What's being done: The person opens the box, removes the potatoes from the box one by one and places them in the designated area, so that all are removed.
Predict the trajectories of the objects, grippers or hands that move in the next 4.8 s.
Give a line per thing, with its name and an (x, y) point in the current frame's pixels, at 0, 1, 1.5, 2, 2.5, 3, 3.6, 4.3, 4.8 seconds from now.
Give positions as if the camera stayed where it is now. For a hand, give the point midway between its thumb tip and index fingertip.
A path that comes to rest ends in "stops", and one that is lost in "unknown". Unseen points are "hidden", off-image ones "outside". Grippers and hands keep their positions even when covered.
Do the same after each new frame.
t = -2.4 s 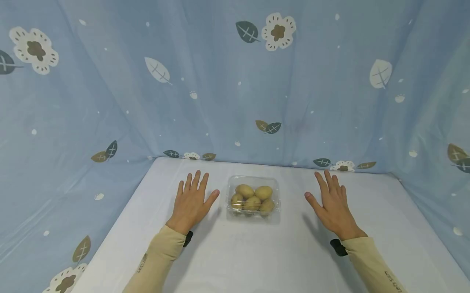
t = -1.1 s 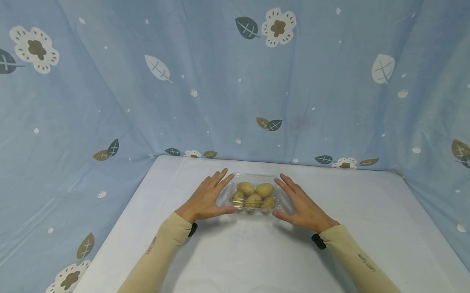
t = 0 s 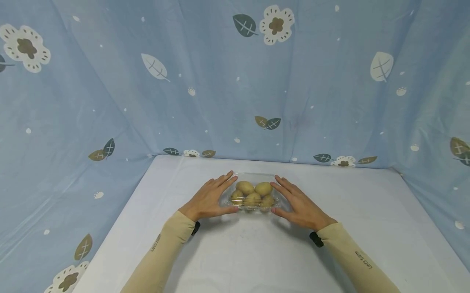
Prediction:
left hand: (236, 194) (235, 191) (232, 187) (229, 177) (227, 164) (227, 155) (228, 163) (230, 170) (231, 169)
right hand: (271, 199) (272, 195) (274, 189) (279, 178) (280, 168) (280, 157) (278, 162) (274, 173) (275, 173)

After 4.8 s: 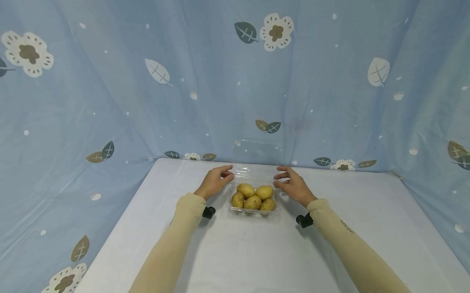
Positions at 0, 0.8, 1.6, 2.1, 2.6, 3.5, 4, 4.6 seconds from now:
left hand: (231, 172) (230, 171) (229, 187) (233, 198) stops
right hand: (275, 176) (275, 176) (284, 170) (274, 179) (262, 183) (258, 194) stops

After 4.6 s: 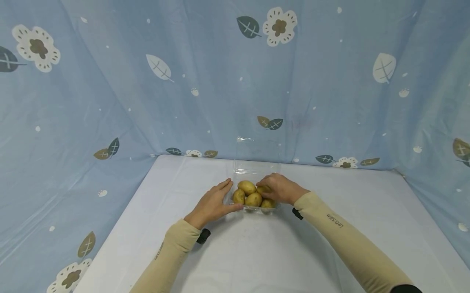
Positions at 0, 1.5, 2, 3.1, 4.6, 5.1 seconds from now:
yellow potato: (264, 189) (276, 179) (294, 185) (297, 197) stops
right hand: (258, 192) (270, 183) (287, 187) (292, 198) (276, 174) (262, 176)

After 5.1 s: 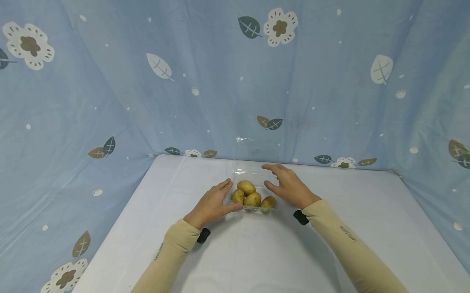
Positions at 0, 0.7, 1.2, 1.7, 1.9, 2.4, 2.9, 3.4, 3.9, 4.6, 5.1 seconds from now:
yellow potato: (246, 187) (246, 187) (246, 187) (246, 186) (246, 186) (247, 186) (248, 186) (250, 185) (257, 183) (274, 181) (292, 182)
right hand: (262, 176) (248, 182) (240, 184) (239, 187) (239, 188) (239, 188) (241, 184) (245, 184) (252, 183) (272, 182) (293, 183)

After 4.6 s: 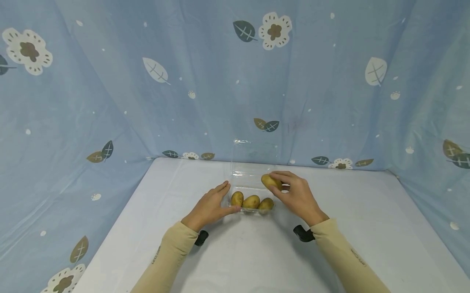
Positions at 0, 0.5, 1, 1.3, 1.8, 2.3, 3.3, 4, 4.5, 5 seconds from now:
yellow potato: (271, 182) (289, 183) (305, 186) (311, 191) (313, 199) stops
right hand: (268, 183) (289, 184) (303, 187) (310, 190) (312, 196) (310, 199) (306, 189) (272, 187) (251, 198) (246, 205)

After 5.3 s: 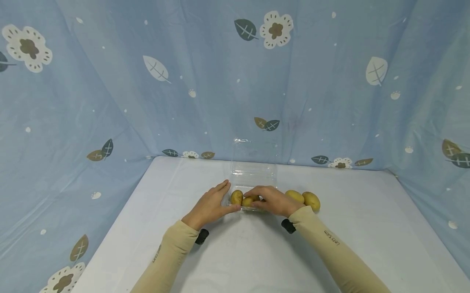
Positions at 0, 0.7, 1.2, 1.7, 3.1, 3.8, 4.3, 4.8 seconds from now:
yellow potato: (251, 201) (252, 200) (257, 194) (269, 190) (327, 195) (328, 203) stops
right hand: (246, 203) (247, 201) (253, 194) (267, 190) (331, 192) (331, 198) (329, 198) (327, 202)

